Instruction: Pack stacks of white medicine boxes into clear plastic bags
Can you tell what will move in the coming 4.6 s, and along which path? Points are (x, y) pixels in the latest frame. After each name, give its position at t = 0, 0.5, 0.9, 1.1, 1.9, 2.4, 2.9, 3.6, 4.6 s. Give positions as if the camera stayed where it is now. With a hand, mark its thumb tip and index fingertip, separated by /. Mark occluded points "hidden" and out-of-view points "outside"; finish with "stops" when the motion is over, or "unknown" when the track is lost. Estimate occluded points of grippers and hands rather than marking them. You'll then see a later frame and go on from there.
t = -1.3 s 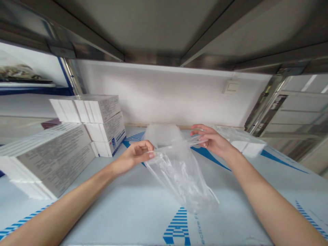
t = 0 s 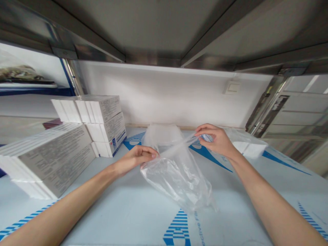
clear plastic bag: (178, 174) (191, 181) (172, 159) (162, 147) (161, 148) (158, 148) (161, 134) (152, 153) (164, 132)
left hand: (158, 157)/(158, 160) (157, 170)/(152, 175) (154, 149)/(152, 143) (143, 136)/(137, 129) (153, 151)/(154, 134) (146, 142)/(145, 140) (133, 136)/(129, 128) (124, 132)/(123, 128) (156, 119)/(154, 116)
right hand: (198, 139)/(194, 138) (212, 129)/(217, 136) (204, 124)/(204, 130) (191, 130)/(191, 140) (167, 161)/(167, 138) (170, 151)/(172, 149) (196, 133)/(195, 129) (181, 140)/(179, 129) (176, 124)/(176, 116)

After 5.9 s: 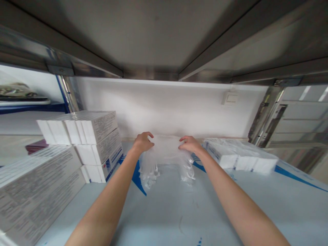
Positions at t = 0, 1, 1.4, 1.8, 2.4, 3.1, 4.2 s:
clear plastic bag: (166, 152) (166, 154) (165, 157) stops
left hand: (152, 145)/(154, 139) (157, 136)/(158, 132) (161, 147)/(159, 140) (163, 149)/(158, 143) (161, 143)/(157, 139) (216, 159)/(217, 156) (207, 150)/(213, 148)
right hand: (180, 148)/(179, 142) (169, 137)/(170, 132) (164, 149)/(167, 140) (163, 150)/(168, 143) (177, 140)/(175, 136) (219, 156)/(221, 145) (217, 153)/(219, 147)

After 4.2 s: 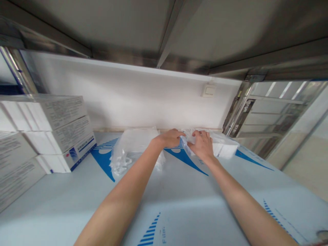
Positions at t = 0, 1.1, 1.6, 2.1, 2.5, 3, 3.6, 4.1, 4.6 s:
clear plastic bag: (191, 142) (190, 207) (107, 215) (98, 205) (95, 228) (100, 226) (99, 215) hidden hidden
stack of white medicine boxes: (194, 145) (196, 202) (131, 208) (128, 203) (125, 218) (120, 202) (120, 202) (123, 201) (130, 203)
left hand: (180, 138)/(186, 137) (184, 215)/(202, 173) (109, 229)/(139, 177) (109, 219)/(129, 195) (109, 245)/(112, 235) outside/(53, 241) (94, 226)/(115, 194) (92, 228)/(111, 179) (116, 223)/(127, 179)
right hand: (190, 141)/(192, 136) (211, 212)/(210, 202) (150, 228)/(153, 211) (143, 236)/(139, 195) (138, 232)/(137, 196) (144, 232)/(158, 225) (156, 225)/(157, 191) (136, 228)/(127, 174) (139, 228)/(129, 178)

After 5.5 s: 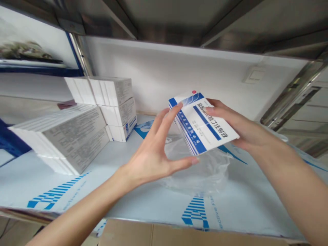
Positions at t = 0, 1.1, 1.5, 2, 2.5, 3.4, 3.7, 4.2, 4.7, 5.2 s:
clear plastic bag: (197, 171) (197, 171) (197, 171) (197, 171) (197, 171) (224, 161) (224, 168) (222, 170) (230, 173) (223, 164)
stack of white medicine boxes: (202, 124) (40, 94) (60, 111) (48, 106) (85, 98) stops
left hand: (197, 164)/(181, 106) outside/(7, 71) (25, 117)/(44, 107) outside (151, 160)/(154, 161) (189, 165)/(192, 150) (189, 161)/(191, 162) (178, 138)/(176, 139) (192, 165)/(189, 147) (186, 150)/(180, 147)

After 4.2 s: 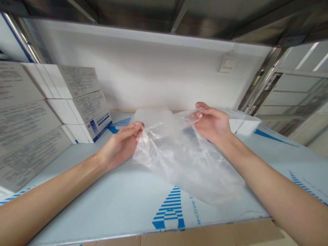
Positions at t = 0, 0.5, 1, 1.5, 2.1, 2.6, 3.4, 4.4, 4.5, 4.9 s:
clear plastic bag: (184, 154) (195, 152) (189, 145) (196, 151) (199, 154) (199, 159) (182, 148) (148, 123) (149, 123) (150, 116)
left hand: (145, 127)/(144, 130) (160, 156)/(160, 137) (156, 141)/(151, 139) (162, 150)/(156, 150) (163, 152)/(158, 151) (150, 129)/(148, 139) (154, 141)/(150, 142) (131, 120)/(132, 118) (130, 118)/(131, 115) (152, 135)/(140, 108)
right hand: (198, 111)/(198, 107) (196, 112)/(196, 110) (202, 109)/(204, 111) (198, 109)/(199, 114) (202, 109)/(204, 111) (213, 105)/(217, 112) (216, 102)/(219, 96) (180, 134)/(183, 123) (181, 131)/(184, 120) (180, 127)/(184, 118)

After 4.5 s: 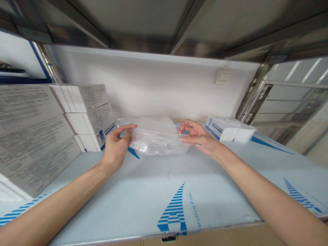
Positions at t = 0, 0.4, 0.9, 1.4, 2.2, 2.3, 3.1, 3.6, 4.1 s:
clear plastic bag: (156, 138) (157, 135) (165, 143) (163, 143) (155, 132) (155, 133) (155, 130) (164, 147) (162, 154)
left hand: (136, 129)/(136, 126) (156, 145)/(145, 120) (146, 136)/(146, 135) (138, 136)/(141, 131) (126, 131)/(122, 125) (127, 131)/(122, 125) (124, 131)/(121, 123) (128, 126)/(132, 132) (144, 137)/(140, 122)
right hand: (181, 141)/(183, 131) (180, 137)/(184, 129) (180, 137)/(183, 130) (183, 140)/(181, 126) (186, 136)/(184, 123) (183, 140)/(180, 126) (189, 127)/(188, 122) (191, 123)/(192, 124) (181, 132)/(176, 117)

